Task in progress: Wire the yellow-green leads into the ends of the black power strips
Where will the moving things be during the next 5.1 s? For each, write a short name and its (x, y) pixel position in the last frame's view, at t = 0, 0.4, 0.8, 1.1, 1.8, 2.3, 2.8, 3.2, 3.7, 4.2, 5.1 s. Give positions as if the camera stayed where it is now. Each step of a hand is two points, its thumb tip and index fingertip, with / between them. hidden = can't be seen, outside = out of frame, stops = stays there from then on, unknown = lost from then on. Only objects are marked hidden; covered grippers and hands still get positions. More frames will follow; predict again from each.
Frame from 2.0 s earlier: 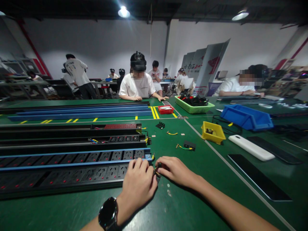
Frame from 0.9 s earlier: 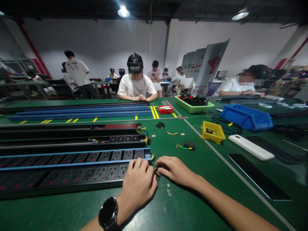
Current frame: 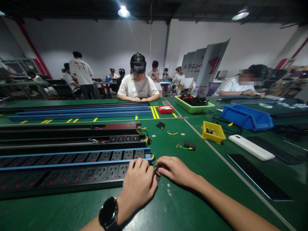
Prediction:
short yellow-green wire: (184, 148) (184, 148) (184, 148) (182, 148) (178, 147) (177, 147) (177, 142) (171, 148) (152, 172) (159, 157) (154, 148)
left hand: (154, 174)/(152, 174) (154, 174)/(152, 174) (154, 174)/(152, 175) (155, 175)/(152, 176) (154, 175)/(152, 176) (154, 176)/(152, 176) (155, 177)/(151, 177) (156, 179)/(152, 174) (153, 173)/(154, 174) (149, 163)/(149, 168) (148, 151)/(149, 152)
right hand: (158, 169)/(156, 168) (157, 170)/(156, 169) (160, 169)/(156, 167) (178, 146)/(175, 146) (180, 143)/(179, 145) (178, 146)/(177, 148) (179, 142)/(177, 142) (175, 150)/(170, 148) (160, 173)/(154, 170) (168, 158)/(164, 153) (169, 145)/(167, 149)

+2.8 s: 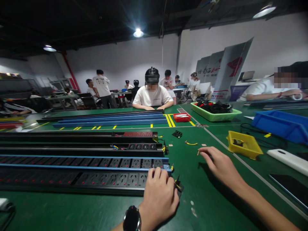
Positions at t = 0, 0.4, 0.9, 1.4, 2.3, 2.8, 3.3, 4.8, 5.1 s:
black metal end bracket: (214, 158) (214, 158) (214, 158) (214, 158) (214, 158) (214, 158) (214, 158) (206, 156) (188, 161)
short yellow-green wire: (199, 153) (193, 159) (174, 182) (181, 167) (174, 158) (180, 155) (174, 156) hidden hidden
left hand: (176, 190)/(171, 188) (177, 191)/(172, 186) (174, 184)/(176, 185) (170, 173)/(170, 178) (167, 160)/(167, 161) (170, 158)/(170, 161) (169, 159)/(167, 161) (170, 164)/(176, 165) (171, 164)/(176, 165)
right hand: (201, 153)/(198, 153) (197, 161)/(191, 159) (182, 185)/(176, 181) (190, 170)/(186, 163) (190, 155)/(187, 159) (189, 155)/(186, 160) (188, 156)/(186, 163) (207, 154)/(210, 160) (193, 163)/(192, 164)

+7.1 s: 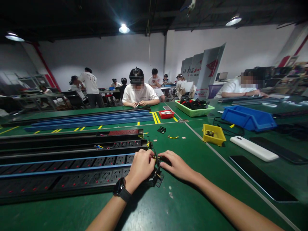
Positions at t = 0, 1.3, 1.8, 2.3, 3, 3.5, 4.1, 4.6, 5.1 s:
black metal end bracket: (156, 160) (156, 160) (156, 160) (156, 160) (156, 160) (159, 159) (164, 155) (180, 144) (177, 143)
short yellow-green wire: hidden hidden hidden hidden hidden hidden (153, 157) (163, 152) (168, 152)
left hand: (151, 158)/(154, 159) (151, 158)/(154, 160) (151, 158)/(154, 160) (151, 158)/(154, 160) (152, 157)/(155, 159) (153, 156)/(156, 157) (148, 154)/(151, 155) (158, 154)/(162, 156) (167, 150)/(172, 154)
right hand: (160, 163)/(157, 157) (169, 156)/(167, 151) (169, 156)/(168, 151) (169, 156)/(167, 151) (160, 163)/(153, 153) (159, 163)/(154, 153) (165, 157)/(159, 149) (182, 144)/(177, 143) (179, 150)/(175, 149)

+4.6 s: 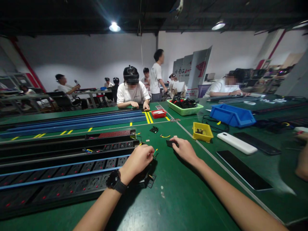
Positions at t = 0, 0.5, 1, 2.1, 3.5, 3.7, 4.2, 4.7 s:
black metal end bracket: (150, 181) (150, 181) (150, 181) (175, 164) stops
short yellow-green wire: (155, 152) (160, 152) (165, 153) stops
left hand: (150, 155)/(154, 156) (160, 150)/(165, 154) (144, 164)/(142, 168) (146, 175)/(147, 174) (147, 174)/(147, 174) (147, 174)/(145, 175) (146, 174)/(145, 175) (141, 175)/(142, 177)
right hand: (174, 144)/(169, 142) (171, 150)/(167, 148) (167, 150)/(164, 149) (173, 157)/(172, 159) (149, 169)/(149, 169) (143, 173)/(147, 176) (143, 175)/(147, 178) (146, 176)/(148, 178)

